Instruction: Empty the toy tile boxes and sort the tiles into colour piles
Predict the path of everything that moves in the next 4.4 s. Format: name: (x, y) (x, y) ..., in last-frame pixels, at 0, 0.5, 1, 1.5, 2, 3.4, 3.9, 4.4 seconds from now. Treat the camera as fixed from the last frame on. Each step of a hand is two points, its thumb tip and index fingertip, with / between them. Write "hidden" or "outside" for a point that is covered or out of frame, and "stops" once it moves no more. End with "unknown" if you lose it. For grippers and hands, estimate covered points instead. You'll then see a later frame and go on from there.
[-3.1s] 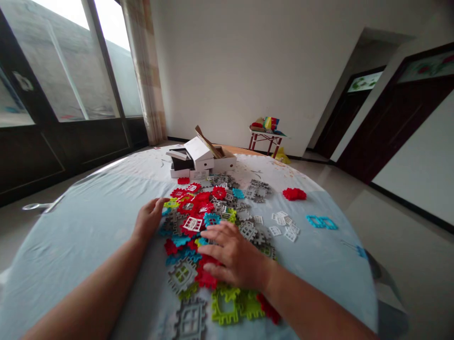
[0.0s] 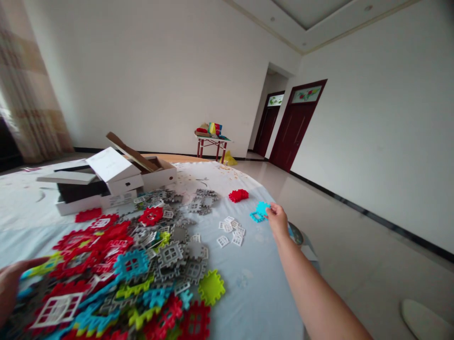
blue toy tile: (263, 208) (261, 216) stops
grey toy tile: hidden hidden hidden (189, 214) (189, 212) (183, 199) (194, 192) hidden
right hand: (267, 208)/(269, 203) (263, 215)/(265, 209) (258, 218)/(262, 211) (200, 223)/(196, 214) (198, 214)/(193, 210) (187, 201)/(185, 196) (191, 194)/(191, 189) (151, 200)/(159, 196)

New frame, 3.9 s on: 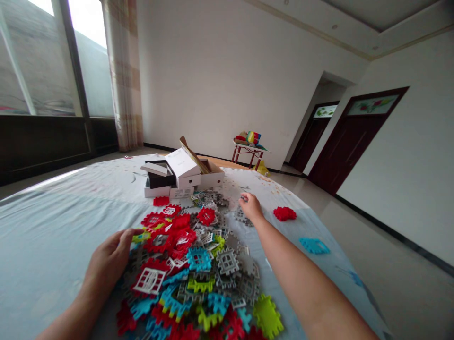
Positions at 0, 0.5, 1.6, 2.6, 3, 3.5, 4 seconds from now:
grey toy tile: hidden hidden hidden (187, 214) (186, 211) (168, 210) (243, 202)
right hand: (241, 200)/(241, 194) (207, 197)/(211, 194) (205, 195)/(206, 192) (183, 202)/(181, 206) (180, 213)/(180, 210) (170, 213)/(167, 214) (242, 194)/(243, 194)

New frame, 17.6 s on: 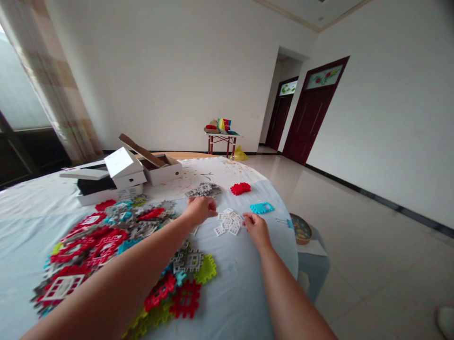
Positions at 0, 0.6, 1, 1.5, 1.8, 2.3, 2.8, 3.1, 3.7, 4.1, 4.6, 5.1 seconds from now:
solid grey toy tile: hidden (187, 229) (188, 230) (190, 224) (194, 214) (204, 197) (200, 203) stops
grey lattice tile: hidden hidden hidden hidden hidden hidden (179, 241) (179, 240) (190, 195) stops
left hand: (216, 215)/(213, 212) (195, 232)/(200, 227) (190, 234)/(194, 230) (187, 236)/(190, 227) (200, 217)/(191, 219) (217, 201)/(210, 198) (179, 244)/(184, 226) (173, 252)/(185, 231) (192, 201)/(184, 197) (188, 191)/(181, 187) (191, 208)/(188, 204) (187, 209)/(183, 207)

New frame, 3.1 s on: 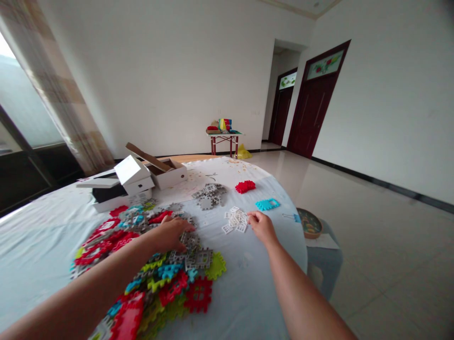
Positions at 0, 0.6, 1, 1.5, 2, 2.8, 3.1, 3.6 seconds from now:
grey lattice tile: (188, 239) (196, 196) stops
grey lattice tile: hidden hidden hidden hidden (183, 217) (180, 210) (190, 198) (209, 190)
left hand: (184, 251)/(194, 231) (198, 202)/(191, 199) (194, 192)/(187, 189) (198, 208)/(195, 205) (194, 210)/(191, 208) (178, 206)/(175, 209) (188, 192)/(184, 198) (183, 182)/(180, 187)

